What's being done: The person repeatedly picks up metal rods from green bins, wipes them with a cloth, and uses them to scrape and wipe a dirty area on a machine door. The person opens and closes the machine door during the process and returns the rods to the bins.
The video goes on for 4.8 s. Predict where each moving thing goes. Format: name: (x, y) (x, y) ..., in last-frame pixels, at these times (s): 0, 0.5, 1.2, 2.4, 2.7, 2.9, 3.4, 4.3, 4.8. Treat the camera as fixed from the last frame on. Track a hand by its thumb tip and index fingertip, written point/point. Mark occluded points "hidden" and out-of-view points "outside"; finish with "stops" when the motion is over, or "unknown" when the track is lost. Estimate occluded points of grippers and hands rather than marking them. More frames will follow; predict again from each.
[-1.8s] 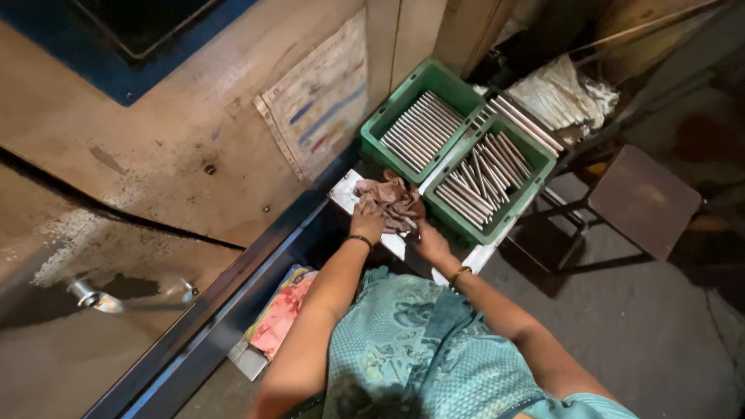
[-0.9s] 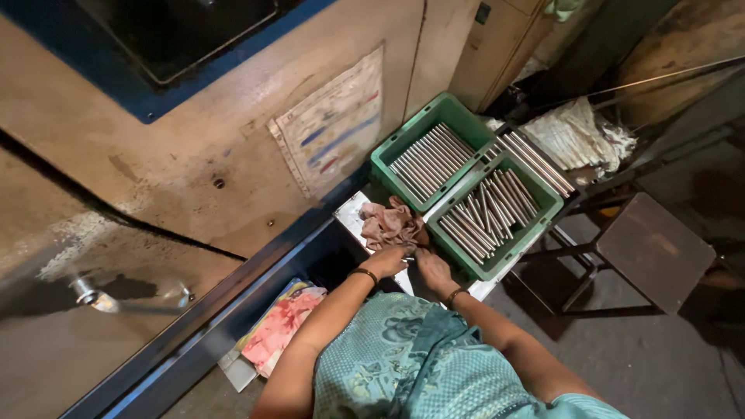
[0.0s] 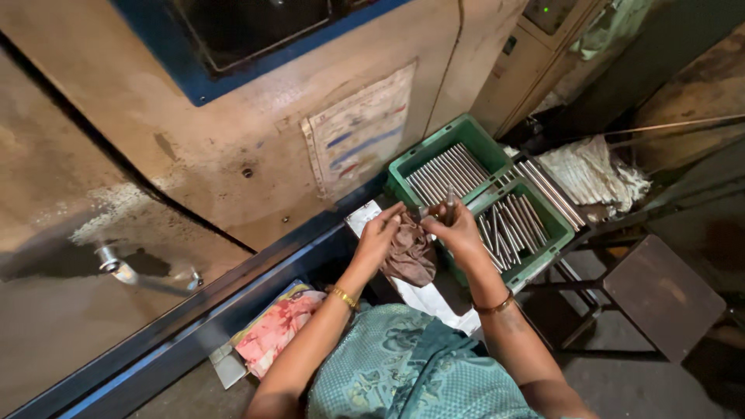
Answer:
steel rod: (449, 203) (384, 232) (347, 263) (344, 257) (349, 254) (354, 254) (365, 245) (355, 250) (387, 237)
small metal gauge block: (410, 214) (336, 229) (333, 263) (338, 254) (340, 254) (339, 254) (334, 251) (347, 249) hidden
left hand: (398, 218)/(401, 205) (342, 217)/(358, 231) (330, 229)/(346, 248) (331, 223)/(349, 240) (333, 220)/(349, 238) (337, 222)/(356, 238) (327, 214)/(335, 239) (343, 219)/(358, 235) (376, 236)/(385, 242)
right hand: (423, 222)/(438, 212) (391, 241)/(383, 236) (359, 267)/(354, 261) (355, 265)/(354, 251) (359, 262)/(359, 251) (363, 262)/(359, 255) (370, 262)/(369, 250) (361, 252)/(363, 260) (381, 256)/(390, 226)

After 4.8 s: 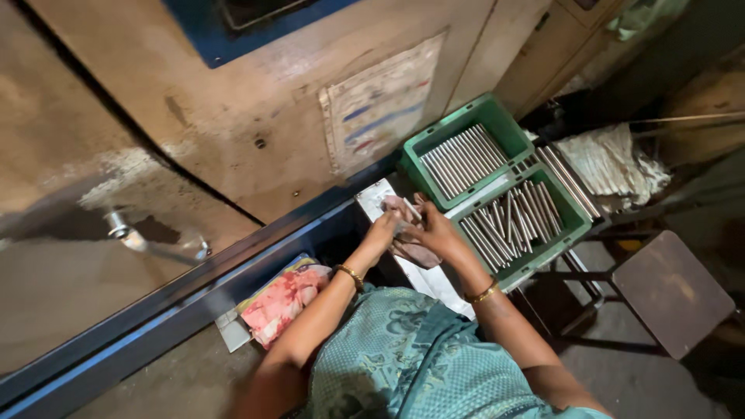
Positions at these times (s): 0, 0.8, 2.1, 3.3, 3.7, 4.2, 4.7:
pinkish-brown cloth rag: (410, 236) (410, 205) (418, 189) (435, 186) (432, 185) (387, 204) (388, 194)
steel rod: (412, 211) (433, 251) (471, 138) hidden hidden hidden hidden
left hand: (400, 209)/(407, 216) (417, 228)/(409, 200) (392, 206)/(393, 194) (417, 224)/(414, 213) (408, 211)/(407, 192) (392, 197)/(402, 193) (373, 169)/(388, 181)
right hand: (405, 229)/(415, 200) (437, 264)/(441, 253) (467, 140)/(464, 131) (449, 166)/(411, 176) (433, 165)/(428, 156) (373, 246)/(379, 230) (460, 225)/(438, 149)

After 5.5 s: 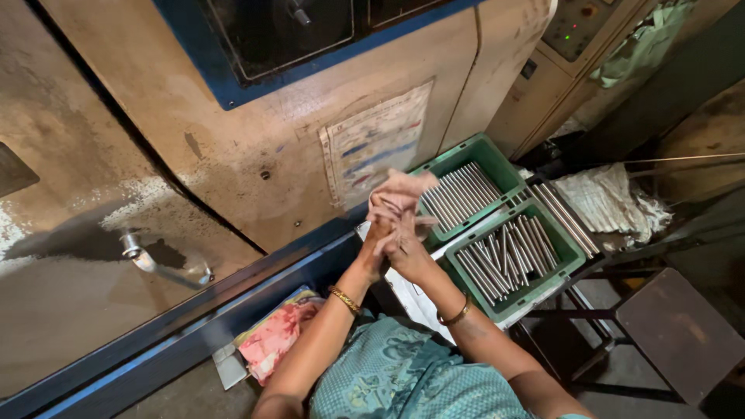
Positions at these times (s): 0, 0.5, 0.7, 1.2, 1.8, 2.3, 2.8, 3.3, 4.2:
pinkish-brown cloth rag: (399, 200) (430, 222) (441, 241) (466, 251) (420, 235) (366, 239) (204, 275) (216, 328) (245, 382)
steel rod: hidden hidden hidden hidden (535, 244) (335, 231) (252, 315) (163, 325) (226, 342)
left hand: (399, 219)/(396, 207) (417, 208)/(423, 208) (449, 221)/(446, 239) (454, 221)/(472, 236) (387, 213)/(413, 216) (348, 225)/(360, 223) (161, 281)/(188, 269) (182, 336)/(206, 312) (235, 375)/(227, 352)
right hand: (386, 245)/(373, 245) (397, 241)/(407, 210) (435, 250)/(431, 247) (525, 267)/(528, 265) (532, 239)/(538, 241) (363, 263)/(363, 238) (290, 323)/(284, 318) (224, 367)/(204, 343) (220, 334)/(207, 337)

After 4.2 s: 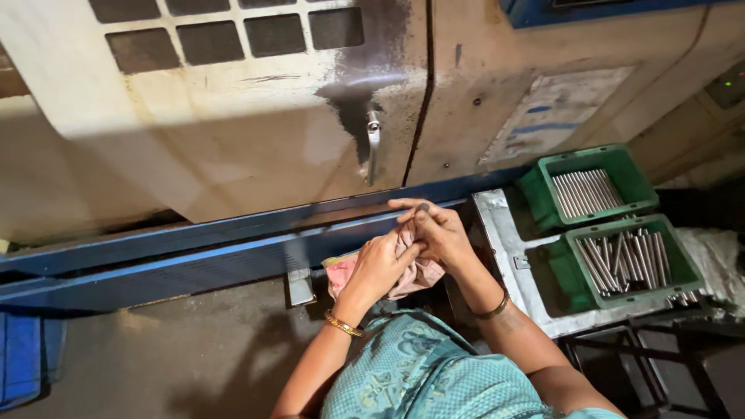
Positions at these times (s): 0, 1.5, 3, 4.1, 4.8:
pinkish-brown cloth rag: (413, 262) (491, 220) (515, 217) stops
steel rod: (417, 221) (503, 170) (482, 201) (430, 192) (375, 226)
left hand: (422, 247)/(409, 232) (481, 173)/(486, 188) (499, 198)/(477, 202) (410, 234)/(414, 224) (357, 219)/(349, 212)
right hand: (417, 213)/(401, 214) (497, 217)/(496, 194) (481, 214)/(484, 207) (433, 194)/(419, 198) (377, 243)/(382, 240)

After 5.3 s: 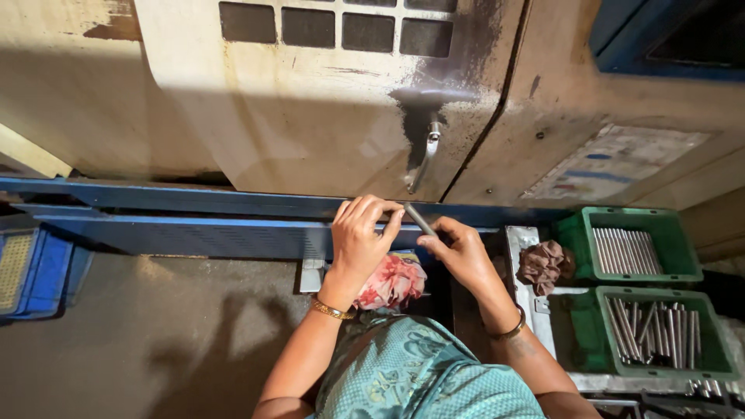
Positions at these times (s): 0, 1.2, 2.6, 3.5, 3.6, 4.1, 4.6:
steel rod: (421, 222) (442, 203) (479, 146) (502, 86) (502, 86) (519, 81) (518, 81)
left hand: (400, 211)/(395, 210) (435, 193)/(440, 191) (424, 156)/(417, 170) (470, 86)/(473, 42) (470, 84)/(474, 42) (468, 82)/(474, 42) (468, 84)/(472, 47)
right hand: (418, 240)/(426, 239) (449, 218)/(444, 214) (486, 133)/(479, 140) (475, 94)/(491, 66) (475, 93)/(491, 66) (502, 75)/(501, 62) (505, 70)/(503, 62)

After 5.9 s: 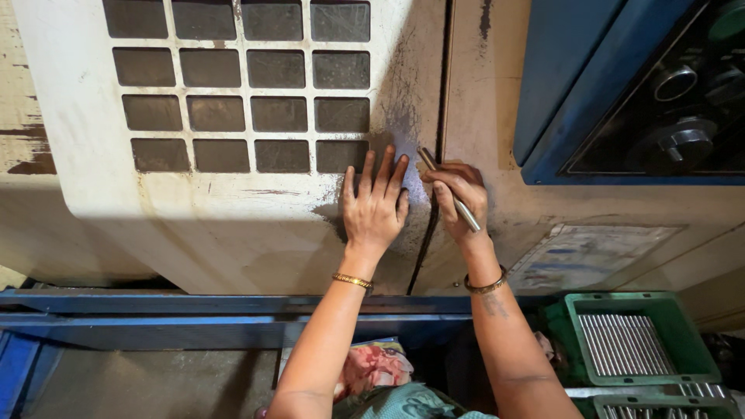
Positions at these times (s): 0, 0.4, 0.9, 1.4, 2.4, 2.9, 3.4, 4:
steel rod: (449, 190) (448, 190) (448, 189) (447, 214) (396, 261) (403, 275) (379, 286) (410, 268)
left hand: (406, 189)/(403, 155) (406, 189)/(404, 154) (400, 221)/(395, 192) (391, 224)/(394, 191) (345, 272)/(363, 263) (381, 288)/(400, 281) (373, 286)/(384, 282) (361, 289)/(373, 275)
right hand: (434, 178)/(431, 172) (435, 180)/(429, 174) (435, 179)/(431, 174) (441, 202)/(430, 191) (419, 256)/(406, 243) (404, 278)/(401, 266) (371, 295)/(367, 280) (454, 253)/(434, 249)

